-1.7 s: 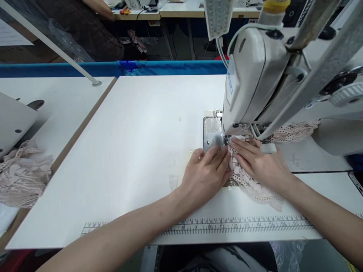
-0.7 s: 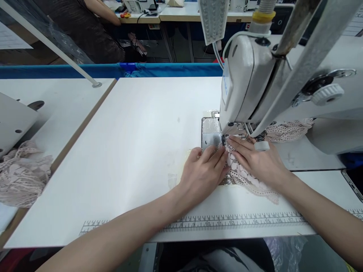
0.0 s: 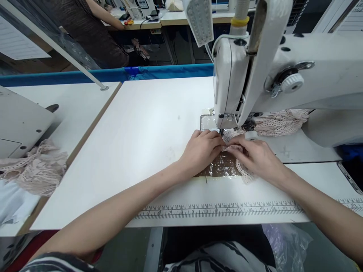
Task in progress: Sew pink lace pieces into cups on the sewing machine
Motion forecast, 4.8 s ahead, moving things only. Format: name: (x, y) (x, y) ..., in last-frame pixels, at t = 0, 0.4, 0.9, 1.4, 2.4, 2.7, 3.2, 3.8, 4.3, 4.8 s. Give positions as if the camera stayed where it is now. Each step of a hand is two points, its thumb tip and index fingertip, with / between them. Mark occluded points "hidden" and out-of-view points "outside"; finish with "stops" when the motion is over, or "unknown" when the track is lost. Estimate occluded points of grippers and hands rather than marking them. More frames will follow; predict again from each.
pink lace cup piece: (238, 153) (236, 150) (232, 142) (235, 145) (234, 141) (233, 138) stops
left hand: (220, 145)/(224, 146) (219, 144)/(223, 149) (223, 163)/(225, 149) (217, 145)/(222, 142) (222, 150)/(223, 150) (219, 155)/(224, 150) (218, 154)/(224, 148) (221, 151)/(223, 143) (221, 156)/(224, 150) (221, 154)/(222, 146)
right hand: (231, 150)/(229, 145) (233, 147)/(228, 147) (233, 153)/(227, 154) (234, 143)/(229, 143) (233, 150)/(228, 150) (233, 153)/(227, 155) (234, 153)/(227, 154) (234, 148)/(226, 147) (230, 155)/(225, 149) (228, 155)/(223, 146)

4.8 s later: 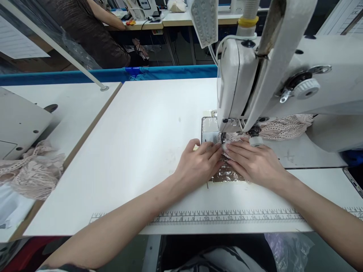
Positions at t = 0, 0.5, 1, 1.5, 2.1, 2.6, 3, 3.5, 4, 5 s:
pink lace cup piece: (234, 140) (234, 139) (233, 138) (235, 137) (238, 154) (209, 153) (207, 136) (203, 138) stops
left hand: (223, 159)/(224, 151) (223, 156)/(223, 146) (222, 152)/(222, 142) (222, 152)/(223, 141) (229, 164)/(226, 159) (198, 141)/(207, 143) (219, 148)/(219, 138) (226, 162)/(226, 148) (229, 167)/(227, 147) (218, 153)/(225, 145)
right hand: (230, 160)/(225, 150) (230, 158)/(225, 147) (229, 156)/(224, 143) (228, 155)/(226, 142) (237, 148)/(233, 143) (246, 149)/(238, 149) (240, 157)/(229, 152) (240, 153)/(230, 147) (238, 153)/(229, 146) (234, 148)/(226, 147)

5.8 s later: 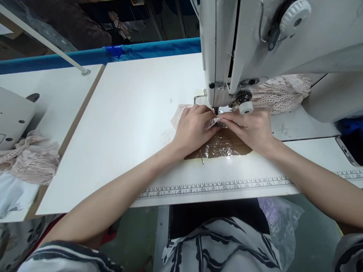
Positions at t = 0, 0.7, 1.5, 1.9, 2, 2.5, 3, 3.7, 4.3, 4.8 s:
left hand: (217, 125)/(216, 121) (214, 121)/(215, 122) (212, 123)/(215, 126) (212, 137)/(219, 130) (211, 138)/(219, 129) (210, 138)/(219, 129) (210, 136)/(219, 127) (209, 135)/(217, 129) (211, 139)/(216, 133) (211, 136)/(215, 130)
right hand: (223, 119)/(220, 118) (223, 117)/(221, 117) (223, 120)/(221, 120) (227, 135)/(222, 138) (227, 135)/(220, 138) (227, 135)/(219, 138) (227, 132)/(219, 136) (227, 131)/(219, 131) (224, 134)/(219, 131) (223, 132)/(219, 128)

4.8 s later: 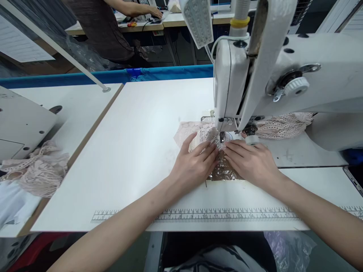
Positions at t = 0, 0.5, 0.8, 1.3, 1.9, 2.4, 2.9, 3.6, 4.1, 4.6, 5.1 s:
pink lace cup piece: (202, 133) (202, 129) (203, 126) (201, 127) (180, 147) (139, 127) (136, 121) (136, 110) (131, 113) stops
pink lace cup piece: hidden hidden hidden hidden hidden hidden hidden hidden (275, 123) (249, 206) (216, 204)
left hand: (217, 159)/(221, 152) (218, 153)/(221, 146) (218, 151)/(221, 142) (210, 150)/(208, 135) (167, 133)/(162, 126) (124, 116)/(125, 110) (142, 130)/(143, 120) (135, 120)/(139, 105) (187, 148)/(201, 145) (235, 187)/(240, 175) (239, 177)/(237, 182)
right hand: (230, 154)/(225, 150) (229, 151)/(224, 144) (230, 150)/(227, 144) (233, 150)/(230, 146) (228, 166)/(219, 162) (241, 166)/(231, 162) (253, 174)/(244, 164) (290, 115)/(288, 117) (285, 122)/(282, 117) (259, 195)/(252, 197) (241, 198)/(239, 182)

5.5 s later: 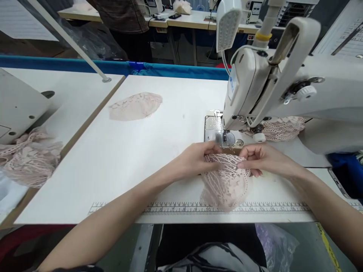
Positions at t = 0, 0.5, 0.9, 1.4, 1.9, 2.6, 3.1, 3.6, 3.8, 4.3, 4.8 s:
pink lace cup piece: (225, 181) (226, 179) (228, 177) (225, 175) (225, 179) (224, 185) (227, 183) (230, 172) (230, 169) (231, 165) (231, 164)
left hand: (226, 166)/(224, 158) (234, 161)/(231, 149) (228, 157)/(222, 162) (226, 153)/(225, 154) (228, 155)/(228, 156) (222, 160)/(234, 157) (224, 159)/(224, 150) (228, 162)/(230, 152) (228, 159)/(229, 148) stops
right hand: (238, 169)/(242, 168) (234, 161)/(235, 163) (235, 156)/(236, 157) (236, 155)/(238, 159) (237, 159)/(233, 158) (238, 169)/(238, 172) (233, 152)/(228, 154) (235, 147)/(232, 145) (234, 151)/(231, 143) stops

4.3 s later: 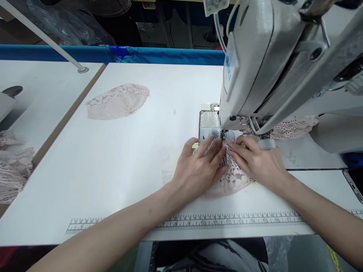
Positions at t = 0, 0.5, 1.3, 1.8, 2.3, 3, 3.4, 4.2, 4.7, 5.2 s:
pink lace cup piece: (230, 171) (230, 169) (229, 160) (228, 158) (229, 148) (225, 153) (226, 150) (226, 145) (224, 149) (223, 145)
left hand: (227, 163)/(226, 149) (228, 163)/(227, 149) (229, 182)/(225, 163) (212, 156)/(221, 161) (226, 152)/(213, 162) (219, 169)/(228, 159) (219, 162)/(228, 152) (223, 150)/(228, 154) (218, 170)/(229, 161) (218, 162)/(228, 154)
right hand: (233, 152)/(229, 142) (234, 151)/(229, 141) (239, 172)/(235, 162) (239, 167)/(233, 159) (243, 149)/(234, 148) (243, 166)/(231, 166) (244, 159)/(231, 159) (236, 149)/(230, 149) (236, 164)/(231, 167) (235, 157)/(229, 159)

